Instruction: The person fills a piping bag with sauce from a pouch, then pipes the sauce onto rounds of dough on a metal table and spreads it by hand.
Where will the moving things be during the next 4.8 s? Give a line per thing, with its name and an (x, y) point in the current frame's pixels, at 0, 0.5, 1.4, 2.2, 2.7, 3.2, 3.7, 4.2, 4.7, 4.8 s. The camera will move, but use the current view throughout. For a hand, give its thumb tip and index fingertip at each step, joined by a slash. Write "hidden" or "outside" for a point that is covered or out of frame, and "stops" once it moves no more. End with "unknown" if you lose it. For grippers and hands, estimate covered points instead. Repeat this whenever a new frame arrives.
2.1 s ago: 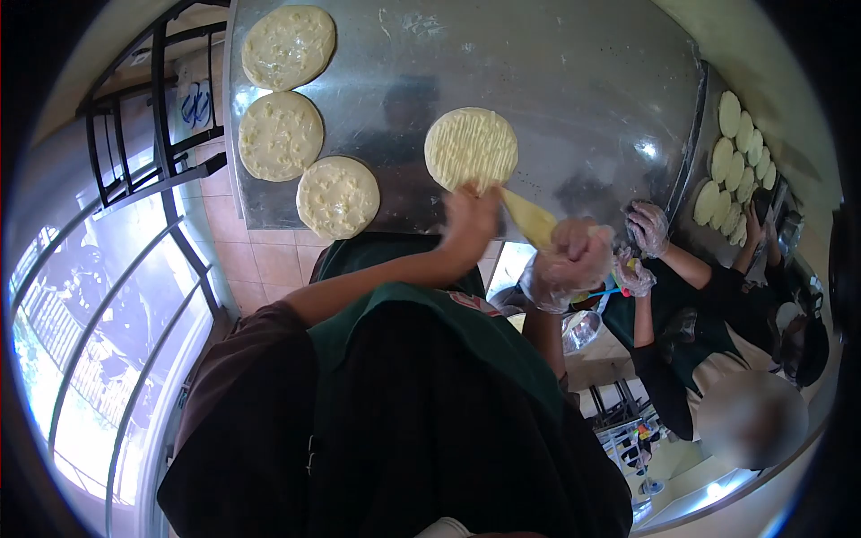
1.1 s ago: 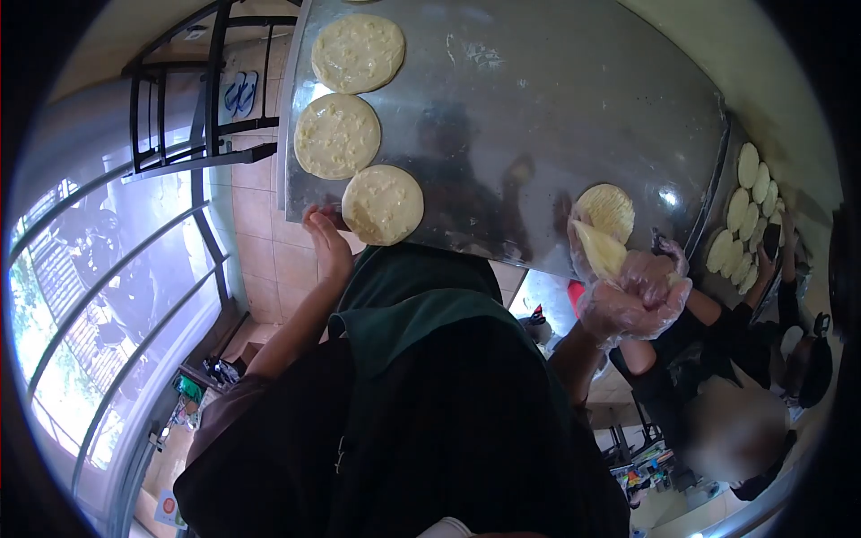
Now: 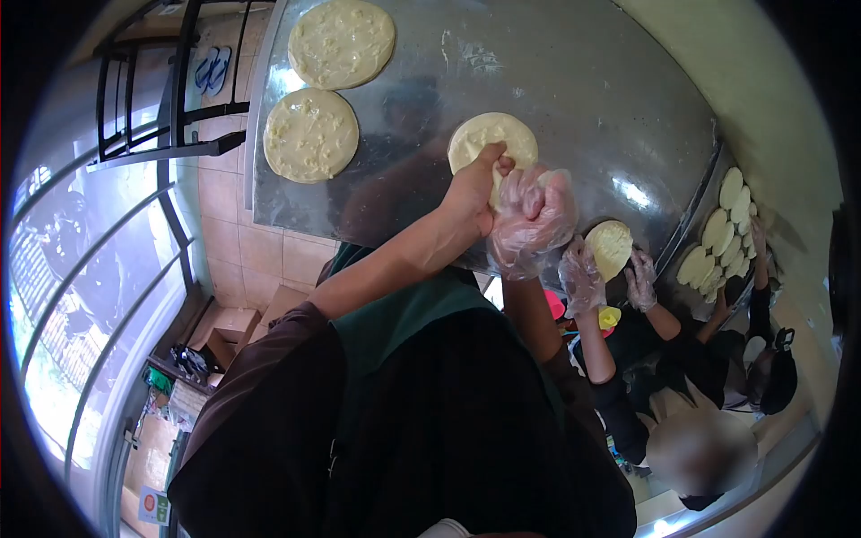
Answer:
piping bag of yellow sauce: (506, 186) (502, 205) (505, 226) (530, 211) (537, 210) (539, 212) (538, 221) (540, 231) (546, 234) (557, 216)
left hand: (502, 145)/(508, 160) (498, 173)/(507, 183) (508, 201)/(516, 213) (534, 178)/(539, 190) (546, 183)/(546, 198) (546, 189)/(549, 206) (546, 204)/(550, 220) (549, 210)/(550, 226) (551, 209)/(554, 227) (562, 193)/(565, 210)
right hand: (531, 188)/(530, 181) (541, 193)/(529, 223) (537, 230)/(536, 220) (577, 198)/(561, 226) (575, 200)/(561, 221) (585, 211)/(571, 237) (572, 225)/(565, 241) (557, 234)/(561, 239) (586, 234)/(571, 257) (599, 220)/(583, 244)

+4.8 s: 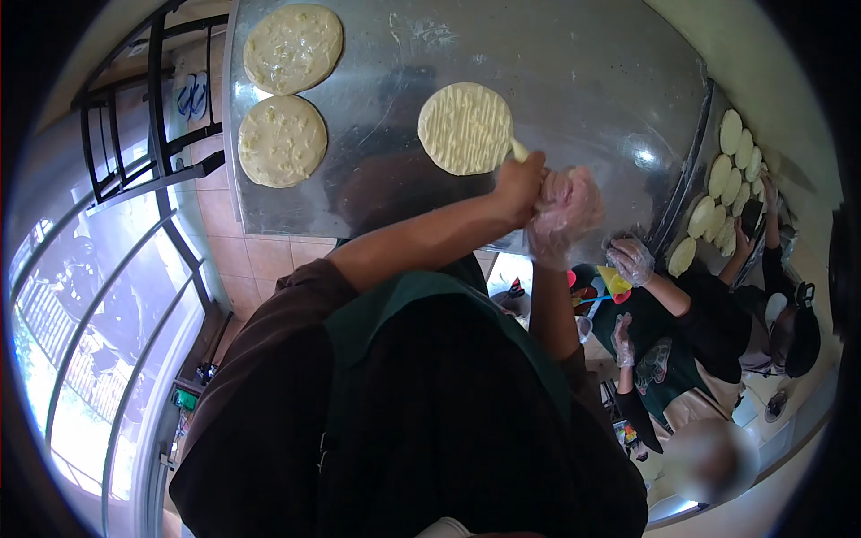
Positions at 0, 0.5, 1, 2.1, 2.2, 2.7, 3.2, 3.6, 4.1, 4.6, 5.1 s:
piping bag of yellow sauce: (537, 178) (506, 169) (483, 206) (635, 224) (627, 222) (575, 223) (589, 255) (600, 281) (618, 306) (625, 274) (634, 247)
round of dough: (282, 140) (282, 140) (282, 140) (282, 140) (280, 142) (480, 207) (518, 222) (518, 222) (523, 193) (533, 165) (533, 165)
round of dough: (292, 48) (292, 48) (292, 48) (292, 48) (292, 48) (292, 48) (316, 65) (400, 124) stops
round of dough: hidden hidden hidden outside outside outside outside outside outside outside (300, 63)
left hand: (542, 153)/(548, 171) (502, 126)/(517, 146) (476, 167)/(494, 187) (283, 103)/(261, 99) (216, 115)/(220, 108) (404, 147)/(393, 132) (266, 32)/(273, 43) (398, 129)/(355, 104) (500, 243)/(515, 236) outside (275, 9)/(249, 36)
right hand: (578, 173)/(565, 202) (542, 153)/(533, 180) (519, 185)/(509, 212) (711, 288)/(680, 264) (711, 271)/(675, 272) (690, 265)/(650, 283) (684, 291)/(645, 305) (682, 321)/(642, 335) (685, 356)/(647, 363) (698, 312)/(662, 327) (708, 285)/(674, 300)

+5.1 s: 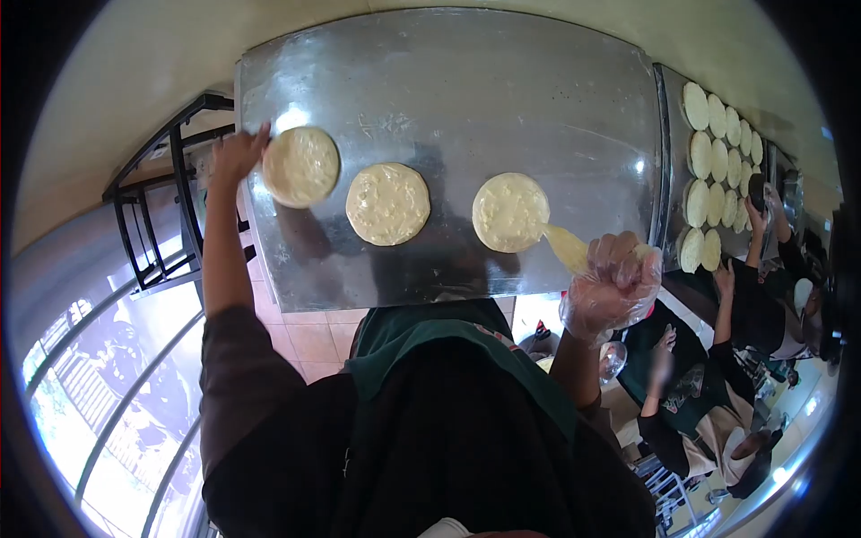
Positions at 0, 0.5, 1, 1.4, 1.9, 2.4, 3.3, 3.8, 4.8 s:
piping bag of yellow sauce: (569, 250) (505, 255) (510, 233) (507, 244) (506, 255) (511, 266) (533, 258) (538, 252) (554, 235)
round of dough: (300, 167) (308, 205) stops
left hand: (269, 127)/(255, 149) (499, 217)/(537, 238) (503, 201)/(510, 213) (497, 221)/(510, 230) (502, 239)/(516, 247) (511, 244)/(522, 254) (523, 236)/(531, 251) (526, 225)/(538, 240) (541, 206)/(552, 224)
right hand: (655, 256)/(626, 283) (560, 263)/(539, 276) (552, 226)/(527, 241) (535, 225)/(522, 250) (539, 239)/(527, 264) (548, 245)/(535, 270) (558, 237)/(547, 263) (567, 234)/(554, 260) (581, 214)/(568, 242)

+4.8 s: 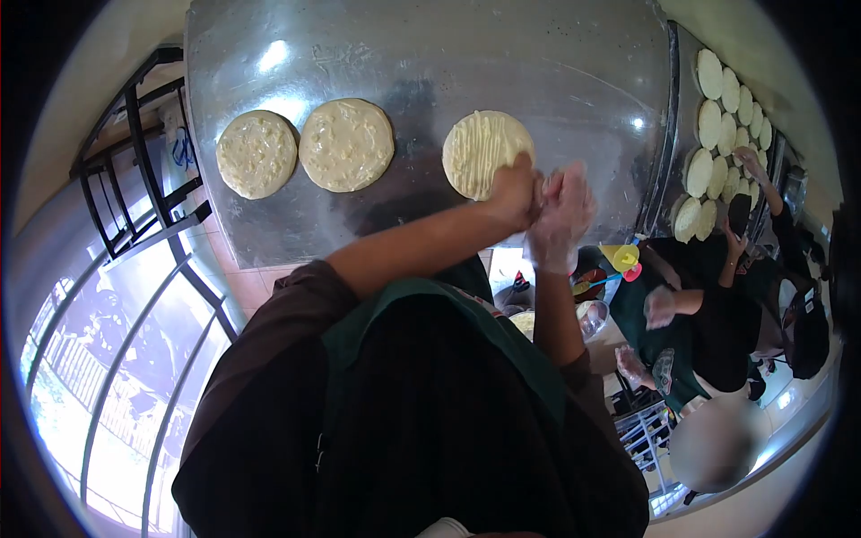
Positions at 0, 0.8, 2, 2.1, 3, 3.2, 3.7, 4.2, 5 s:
piping bag of yellow sauce: (537, 190) (536, 222) (557, 198) (554, 207) (532, 224) (495, 196) (478, 226) (590, 237) (567, 229)
round of dough: (488, 155) (488, 155) (488, 155) (488, 155) (488, 155) (488, 155) (488, 155) (564, 170) (608, 189)
left hand: (524, 152)/(536, 175) (526, 188)/(537, 210) (544, 162)/(555, 184) (545, 169)/(556, 189) (513, 182)/(530, 199) (471, 157)/(492, 170) (431, 180)/(453, 190) (528, 135)/(527, 157) (336, 99)/(307, 109)
right hand: (572, 170)/(553, 201) (573, 213)/(555, 236) (601, 180)/(577, 208) (595, 190)/(572, 217) (587, 218)/(565, 239) (527, 183)/(513, 207) (538, 221)/(513, 244) (670, 281)/(634, 277) (678, 259)/(642, 270)

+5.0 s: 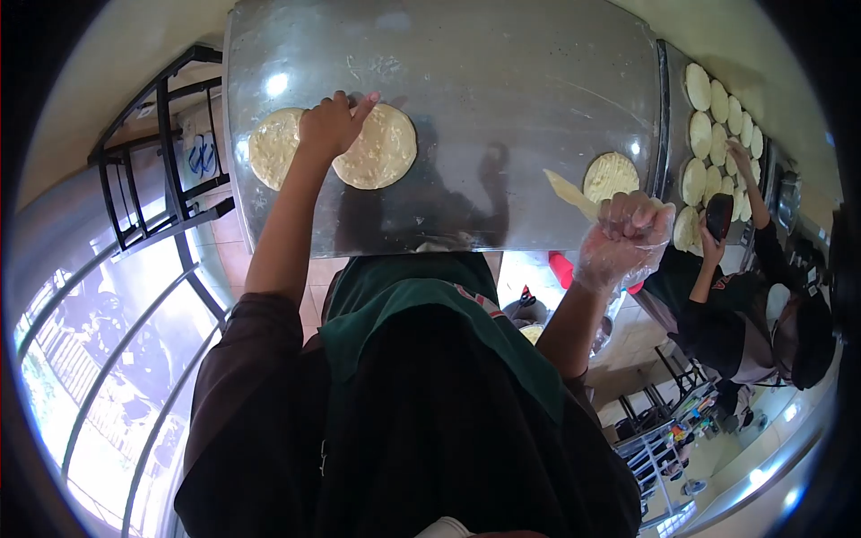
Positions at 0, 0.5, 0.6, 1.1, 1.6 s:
piping bag of yellow sauce: (576, 198) (524, 207) (494, 213) (463, 261) (455, 271)
round of dough: (374, 145) (445, 191) stops
left hand: (373, 98)/(342, 108) (471, 214)/(485, 222) (478, 208)/(513, 226) (448, 220)/(473, 231) (438, 221)/(449, 226)
right hand: (673, 215)/(643, 226) (536, 219)/(522, 193) (501, 239)/(498, 210) (484, 304)/(475, 313) (492, 328)/(490, 321)

